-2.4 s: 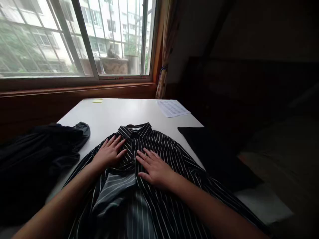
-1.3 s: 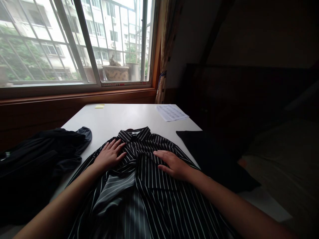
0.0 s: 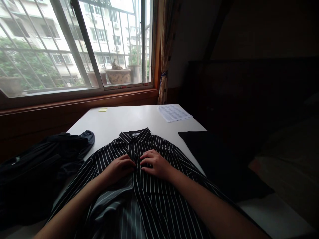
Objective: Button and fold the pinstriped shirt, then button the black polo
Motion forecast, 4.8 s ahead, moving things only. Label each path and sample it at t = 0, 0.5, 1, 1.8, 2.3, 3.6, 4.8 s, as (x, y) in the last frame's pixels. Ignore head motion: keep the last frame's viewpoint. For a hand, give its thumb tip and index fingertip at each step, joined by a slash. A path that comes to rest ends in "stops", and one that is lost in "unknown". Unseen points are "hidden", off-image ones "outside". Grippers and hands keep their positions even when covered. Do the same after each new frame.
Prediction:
left hand: (134, 169)/(136, 168) (135, 169)/(137, 168) (134, 168)/(135, 169) (134, 170)/(134, 170) (134, 169)/(134, 169) (133, 170)/(134, 169) (124, 163)/(130, 161)

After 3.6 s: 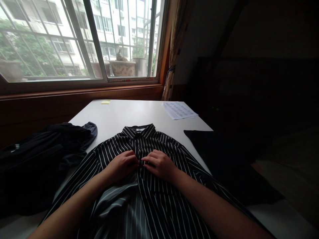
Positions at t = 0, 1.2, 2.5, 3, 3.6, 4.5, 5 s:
black pinstriped shirt: (140, 179) (140, 179) (143, 171) (143, 173) (142, 173) (143, 168) (142, 165)
left hand: (138, 165)/(138, 165) (128, 158)/(134, 156) (126, 150)/(129, 144) (115, 168)/(120, 167) (122, 184)/(129, 183) (132, 164)/(133, 162) (134, 157)/(134, 159)
right hand: (145, 166)/(142, 160) (146, 163)/(143, 158) (146, 145)/(143, 140) (147, 146)/(146, 144) (146, 171)/(148, 168) (150, 165)/(151, 165) (144, 169)/(145, 165)

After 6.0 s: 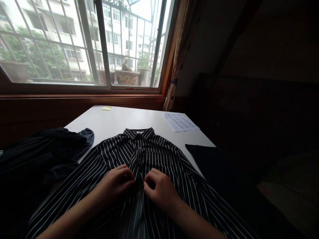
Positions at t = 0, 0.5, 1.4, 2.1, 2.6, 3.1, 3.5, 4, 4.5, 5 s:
black pinstriped shirt: (140, 183) (141, 181) (141, 181) (140, 184) (141, 187) (140, 188) (140, 189) stops
left hand: (134, 181)/(133, 183) (137, 182)/(136, 184) (139, 184)/(140, 186) stops
right hand: (146, 183)/(147, 185) (149, 180)/(149, 180) (143, 183)/(144, 185) (148, 180)/(145, 180) (150, 181)/(149, 180) (149, 183)/(149, 184) (143, 193)/(138, 193) (143, 201)/(136, 201) (143, 193)/(143, 191) (143, 190)/(142, 189)

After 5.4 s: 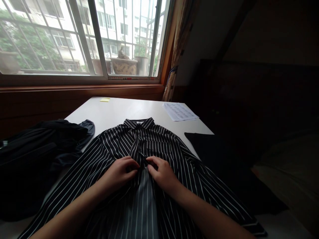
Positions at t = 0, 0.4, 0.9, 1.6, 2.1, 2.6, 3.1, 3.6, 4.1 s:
left hand: (136, 170)/(140, 169) (137, 170)/(141, 168) (138, 167)/(138, 168) (138, 165)/(138, 166) (138, 166)/(138, 169) (140, 167)/(140, 169) (140, 169)/(141, 170) (140, 167)/(140, 167) (139, 166)/(142, 162)
right hand: (149, 165)/(145, 161) (147, 163)/(145, 162) (149, 163)/(146, 162) (149, 161)/(146, 161) (145, 166)/(143, 164) (145, 165)/(143, 164) (145, 165)/(143, 164) (149, 162)/(146, 171) (145, 166)/(141, 164)

